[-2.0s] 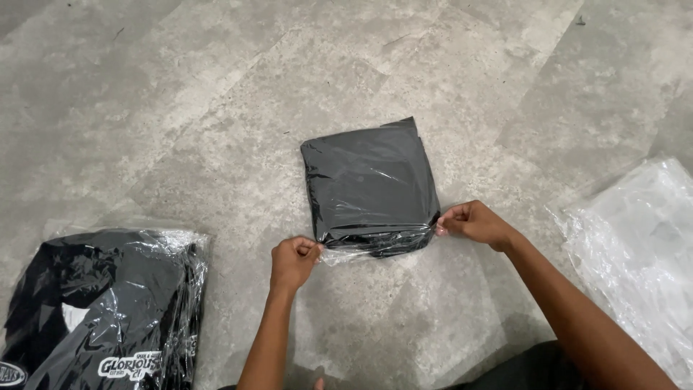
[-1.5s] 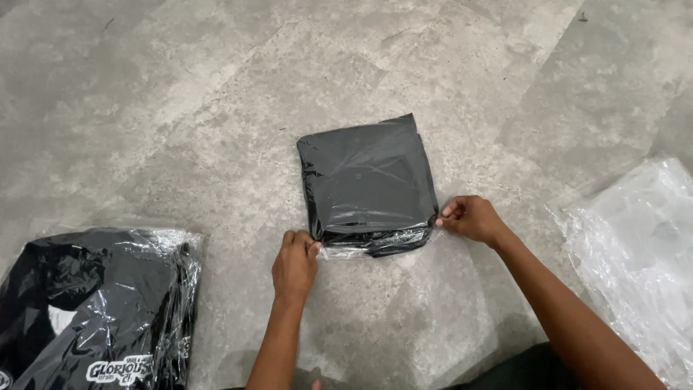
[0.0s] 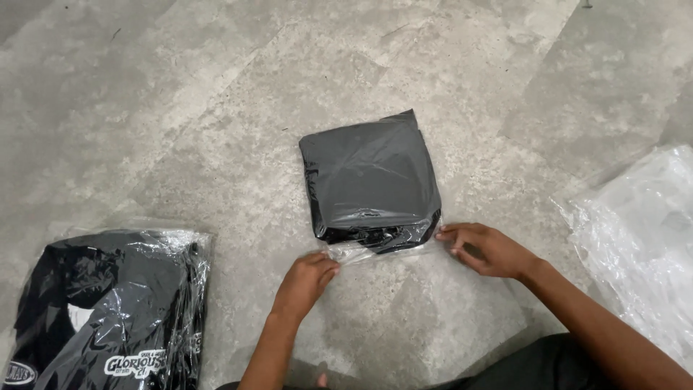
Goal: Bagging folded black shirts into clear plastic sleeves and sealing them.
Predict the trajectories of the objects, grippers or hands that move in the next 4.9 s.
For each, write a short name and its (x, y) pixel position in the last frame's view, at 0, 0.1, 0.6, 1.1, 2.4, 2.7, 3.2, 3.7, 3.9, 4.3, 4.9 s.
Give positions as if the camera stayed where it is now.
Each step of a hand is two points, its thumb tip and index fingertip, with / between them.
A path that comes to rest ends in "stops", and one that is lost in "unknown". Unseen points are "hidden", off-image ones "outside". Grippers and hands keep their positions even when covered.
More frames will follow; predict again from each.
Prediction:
left hand: (336, 269)/(339, 269) (335, 264)/(337, 265) (334, 246)/(329, 253) (331, 247)/(318, 256) (364, 231)/(319, 248) (364, 231)/(317, 246) (355, 233)/(316, 245) (337, 238)/(314, 246) (333, 240)/(312, 245) (320, 235)/(311, 245) (321, 235)/(300, 241)
right hand: (453, 250)/(461, 253) (452, 247)/(458, 249) (442, 228)/(453, 235) (434, 230)/(442, 225) (372, 239)/(420, 224) (379, 234)/(416, 222) (398, 230)/(427, 218) (407, 228)/(428, 223) (416, 226)/(428, 223) (420, 225)/(428, 224) (421, 223)/(428, 222)

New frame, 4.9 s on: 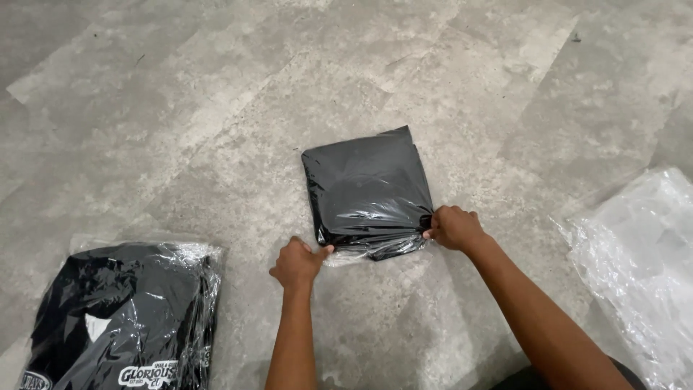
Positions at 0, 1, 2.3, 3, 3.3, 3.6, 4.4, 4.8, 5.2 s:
folded black shirt in clear plastic sleeve: (367, 194) (370, 196) (369, 195) (421, 268) (420, 271) (416, 280) (412, 275) (410, 279) (409, 309)
left hand: (330, 249)/(310, 255) (330, 255)/(311, 257) (415, 249)/(406, 236) (375, 263)/(380, 259) (346, 275)/(353, 278) (335, 262)/(325, 243) (401, 278)/(380, 246) (374, 274)/(340, 250) (358, 277)/(332, 268)
right hand: (427, 236)/(434, 235) (430, 242)/(435, 237) (373, 164)/(374, 144) (458, 314)/(445, 291) (455, 321)/(427, 288) (429, 364)/(417, 308) (416, 274)/(424, 238) (445, 257)/(466, 232) (439, 275)/(461, 255)

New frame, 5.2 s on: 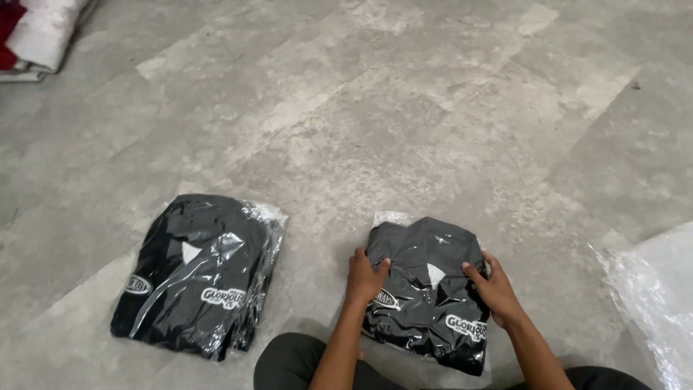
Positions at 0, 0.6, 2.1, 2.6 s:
folded black shirt in clear plastic sleeve: (428, 292) (226, 290) outside outside
left hand: (386, 260)/(363, 251) (165, 285)/(136, 272) outside/(110, 380) outside/(165, 373)
right hand: (459, 262)/(481, 252) (263, 267)/(292, 232) outside/(252, 378) outside

